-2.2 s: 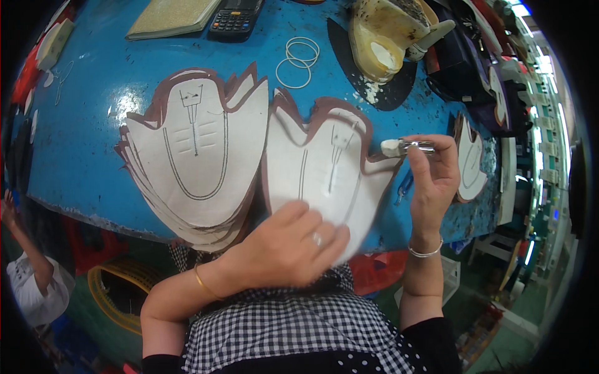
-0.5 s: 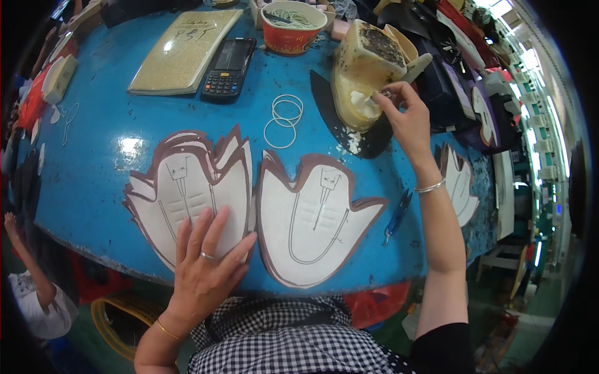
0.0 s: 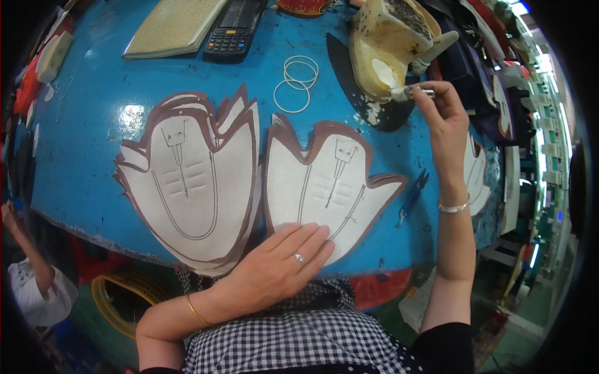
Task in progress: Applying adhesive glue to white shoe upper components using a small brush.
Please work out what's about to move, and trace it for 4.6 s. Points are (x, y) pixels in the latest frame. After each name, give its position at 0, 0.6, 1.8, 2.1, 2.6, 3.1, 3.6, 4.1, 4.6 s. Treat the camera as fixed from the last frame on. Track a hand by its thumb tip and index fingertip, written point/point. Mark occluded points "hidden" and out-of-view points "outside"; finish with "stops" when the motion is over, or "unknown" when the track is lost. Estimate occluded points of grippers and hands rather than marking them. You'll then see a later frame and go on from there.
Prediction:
small metal-handled glue brush: (410, 93) (411, 153) (346, 183) (391, 181) (353, 197) (340, 201) (401, 70) (384, 133) (349, 168)
white shoe upper with brown edge: (326, 194) (319, 209) (187, 173) (187, 173) hidden hidden hidden hidden hidden
white shoe upper with brown edge: hidden hidden (322, 204) (322, 205) (187, 174) (187, 174) (187, 174) hidden hidden
white shoe upper with brown edge: hidden hidden hidden hidden (317, 202) (317, 202) (277, 222) (182, 153) (182, 153)
left hand: (311, 271)/(328, 243) (303, 278)/(323, 257) (303, 275)/(315, 255) (316, 262)/(331, 246) (250, 271)/(265, 246) (300, 268)/(317, 246) (265, 288)/(289, 283) (303, 276)/(321, 249) (310, 270)/(320, 246)
right hand: (413, 93)/(415, 91) (424, 152)/(416, 145) (344, 190)/(356, 179) (393, 185)/(403, 173) (348, 203)/(358, 189) (336, 202)/(349, 191) (400, 71)/(409, 68) (389, 133)/(393, 127) (349, 176)/(362, 165)

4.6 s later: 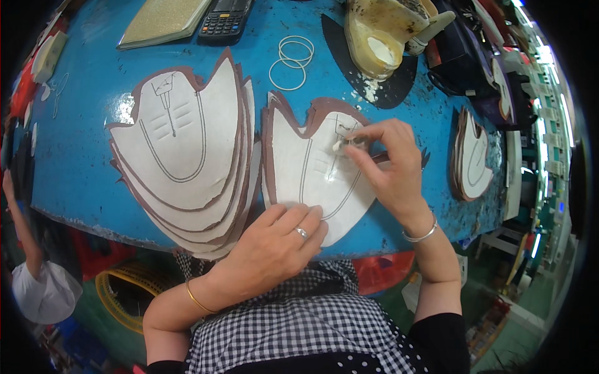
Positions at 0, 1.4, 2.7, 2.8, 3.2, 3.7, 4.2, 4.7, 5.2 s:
small metal-handled glue brush: (347, 144) (335, 175) (403, 72) (380, 119) (348, 141) (413, 130) (333, 162) (339, 175) (400, 47)
white shoe upper with brown edge: hidden hidden (322, 171) (322, 171) (322, 171) (313, 219) (226, 187) (228, 195) (224, 199)
left hand: (310, 250)/(321, 225) (301, 257)/(315, 231) (273, 248)/(286, 223) (292, 250)/(306, 224) (301, 248)/(311, 223) (295, 273)/(325, 256) (285, 250)/(303, 221) (273, 252)/(292, 225) (245, 267)/(268, 243)
right hand: (348, 152)/(361, 140) (335, 181)/(345, 165) (400, 75)/(406, 72) (380, 117)/(386, 111) (343, 151)/(355, 141) (409, 132)/(415, 126) (330, 167)/(342, 153) (341, 178)/(353, 166) (396, 46)/(404, 45)

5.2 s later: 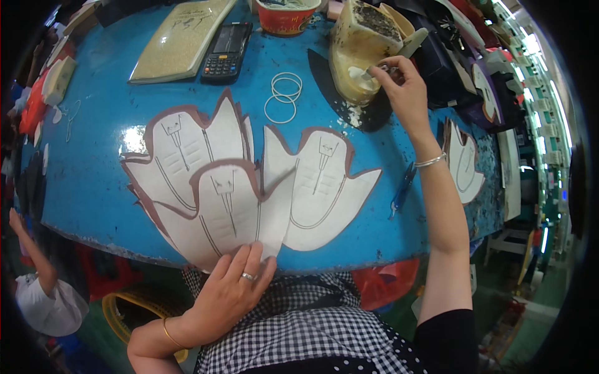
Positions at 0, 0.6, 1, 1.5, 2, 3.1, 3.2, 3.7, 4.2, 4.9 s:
small metal-handled glue brush: (377, 71) (385, 98) (371, 148) (370, 159) (320, 186) (337, 178) (323, 185) (324, 191) (194, 130) (371, 68)
white shoe upper with brown edge: (229, 220) (117, 141) (178, 173) (178, 173) hidden hidden hidden hidden hidden hidden
white shoe upper with brown edge: (318, 187) (318, 187) (318, 187) (277, 272) (180, 174) hidden hidden hidden hidden hidden
left hand: (250, 281)/(269, 258) (127, 230)/(123, 202) (296, 252)/(318, 232) (213, 275)/(212, 281) (286, 266)/(298, 239) (246, 264)/(260, 240) (282, 270)/(296, 248) (293, 257)/(303, 238) (300, 261)/(310, 240) (298, 260)/(309, 245)
right hand: (373, 71)/(381, 68) (386, 98)/(389, 97) (375, 144)/(375, 140) (371, 151)/(370, 149) (319, 187)/(329, 178) (337, 180)/(346, 170) (322, 189)/(332, 178) (328, 190)/(335, 180) (194, 137)/(203, 117) (369, 65)/(378, 62)

